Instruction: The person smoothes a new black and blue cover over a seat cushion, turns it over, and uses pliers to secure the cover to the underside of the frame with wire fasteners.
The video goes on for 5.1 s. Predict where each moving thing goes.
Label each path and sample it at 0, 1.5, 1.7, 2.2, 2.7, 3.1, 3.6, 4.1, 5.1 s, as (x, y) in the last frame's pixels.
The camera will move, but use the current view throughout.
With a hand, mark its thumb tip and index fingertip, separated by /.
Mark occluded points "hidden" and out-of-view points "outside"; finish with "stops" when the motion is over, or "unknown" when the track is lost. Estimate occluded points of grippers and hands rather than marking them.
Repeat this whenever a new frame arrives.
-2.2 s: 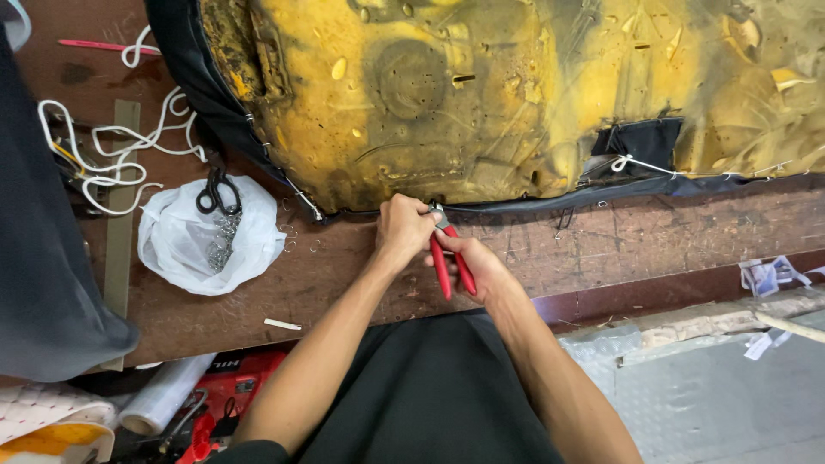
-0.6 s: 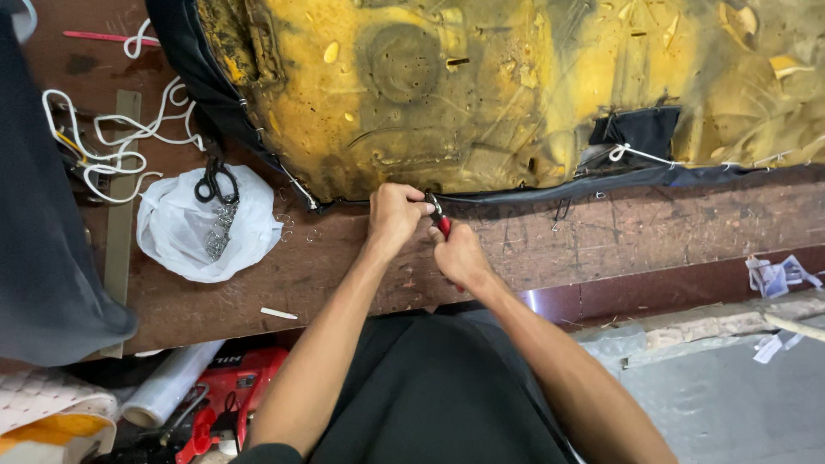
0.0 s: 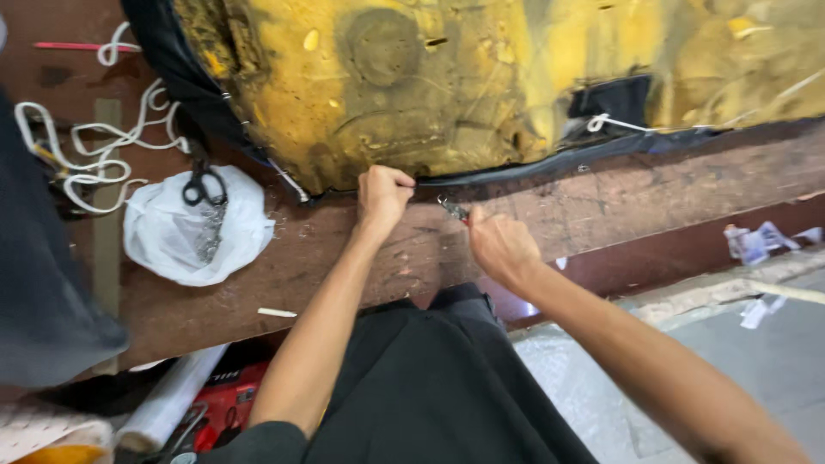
red-handled pliers: (465, 218) (417, 242) (418, 240) (498, 223) (613, 213) (620, 208) (612, 205) (602, 203) (618, 186)
left hand: (409, 190)/(412, 181) (391, 212)/(390, 209) (396, 211)/(399, 205) (497, 201)/(491, 179) (604, 172)/(605, 164) (592, 170)/(599, 147) stops
right hand: (476, 224)/(484, 217) (407, 240)/(420, 252) (407, 241)/(417, 251) (485, 220)/(477, 225) (605, 207)/(599, 223) (612, 204)/(607, 217) (604, 198)/(600, 213) (598, 188)/(583, 201) (619, 190)/(623, 196)

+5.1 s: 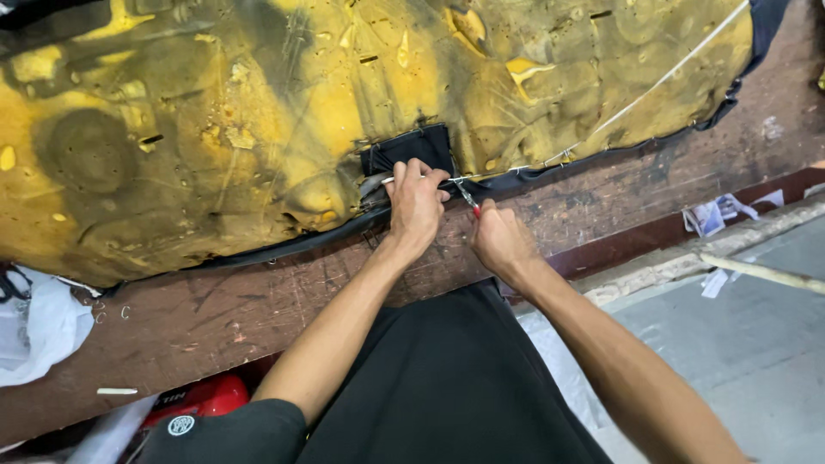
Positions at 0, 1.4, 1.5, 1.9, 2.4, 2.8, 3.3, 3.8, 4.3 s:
red-handled pliers: (476, 209) (472, 224) (476, 222) (475, 219) (478, 200) (495, 203) (494, 193) (475, 213) (459, 225)
right hand: (473, 215)/(485, 219) (466, 199)/(460, 215) (461, 207)/(463, 225) (458, 210)/(464, 223) (487, 203)/(496, 205) (471, 204)/(486, 223) (473, 194)/(493, 197) (459, 211)/(464, 222) (456, 204)/(446, 217)

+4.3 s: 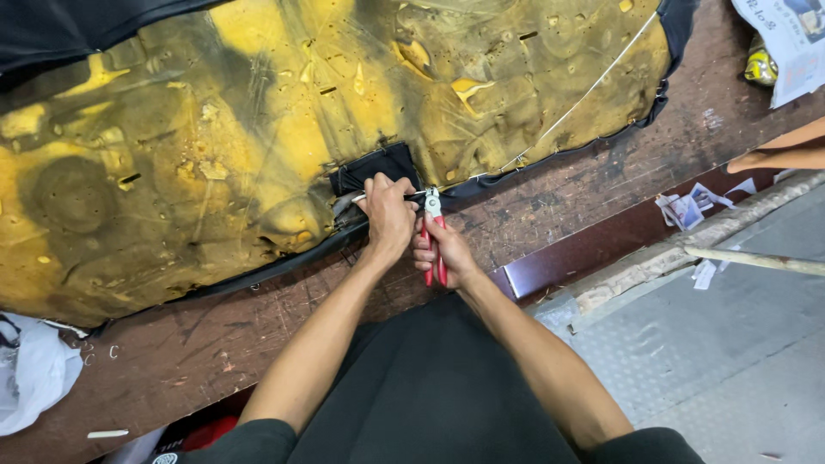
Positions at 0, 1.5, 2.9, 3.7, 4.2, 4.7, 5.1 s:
red-handled pliers: (434, 232) (444, 226) (435, 228) (458, 247) (446, 239) (437, 233) (442, 229)
right hand: (430, 213)/(422, 227) (434, 209)/(431, 224) (448, 199)/(429, 222) (449, 247)/(452, 261) (439, 231)/(434, 240) (431, 216)/(420, 226) (432, 210)/(421, 221)

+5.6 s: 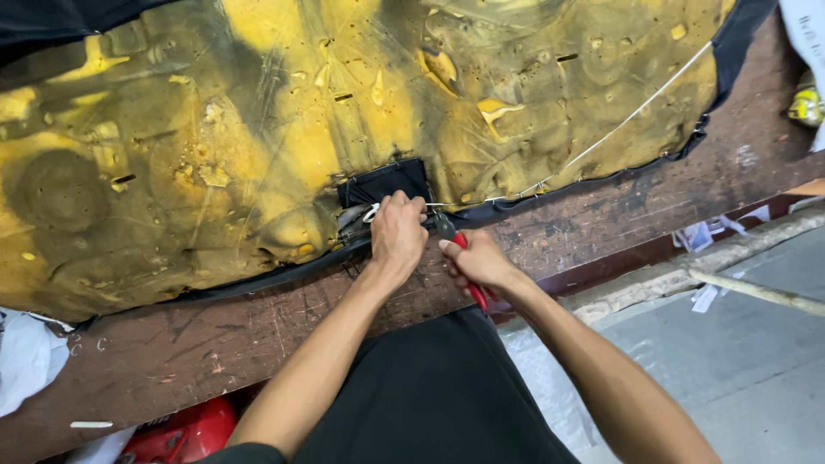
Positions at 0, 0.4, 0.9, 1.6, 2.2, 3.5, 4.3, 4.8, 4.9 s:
red-handled pliers: (462, 250) (457, 245) (461, 260) (447, 255) (448, 239) (450, 237) (444, 257) (449, 239) (447, 238)
left hand: (414, 227)/(421, 213) (421, 222)/(426, 212) (430, 215)/(425, 212) (421, 217)/(425, 213) (415, 227)/(420, 213) stops
right hand: (442, 242)/(449, 253) (473, 258)/(479, 247) (450, 246)/(460, 270) (438, 227)/(430, 240) (438, 239)/(450, 250) (445, 241)/(457, 235) (444, 231)/(425, 240) (437, 243)/(445, 247) (446, 246)/(456, 246)

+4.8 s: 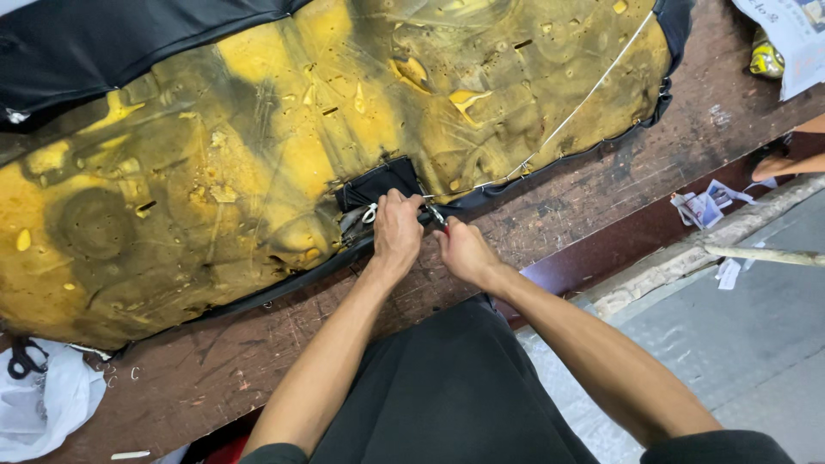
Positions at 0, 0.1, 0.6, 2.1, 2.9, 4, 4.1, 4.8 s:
red-handled pliers: (446, 226) (444, 225) (452, 263) (479, 242) (536, 236) (519, 225) (514, 214) (536, 260)
left hand: (410, 223)/(421, 199) (411, 222)/(421, 199) (417, 218)/(426, 207) (438, 231)/(444, 228) (500, 225)/(507, 218) (488, 202)/(488, 214) (492, 204)/(492, 215) (498, 232)/(504, 225)
right hand: (436, 230)/(444, 234) (444, 232)/(454, 231) (437, 242)/(437, 253) (468, 227)/(464, 239) (527, 215)/(527, 231) (499, 219)/(503, 228) (504, 218)/(508, 221) (519, 259)/(528, 262)

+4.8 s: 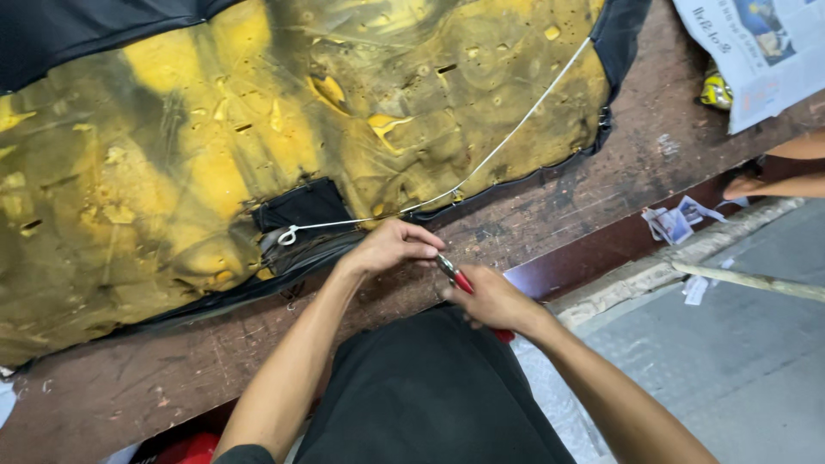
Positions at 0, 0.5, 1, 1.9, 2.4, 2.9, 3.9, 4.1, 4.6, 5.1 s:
red-handled pliers: (465, 286) (460, 264) (427, 255) (432, 244) (446, 260) (470, 269) (467, 246) (466, 249) (458, 230) (468, 258)
left hand: (433, 254)/(442, 245) (437, 258)/(444, 245) (403, 226)/(404, 222) (403, 219)/(406, 220) (399, 222)/(403, 223) (437, 220)/(443, 218) stops
right hand: (447, 284)/(458, 288) (446, 259)/(464, 270) (416, 238)/(410, 252) (417, 243)/(423, 253) (465, 274)/(469, 262) (457, 256)/(473, 270) (455, 226)/(452, 244) (451, 229)/(445, 240) (476, 249)/(480, 240) (459, 238)/(453, 246)

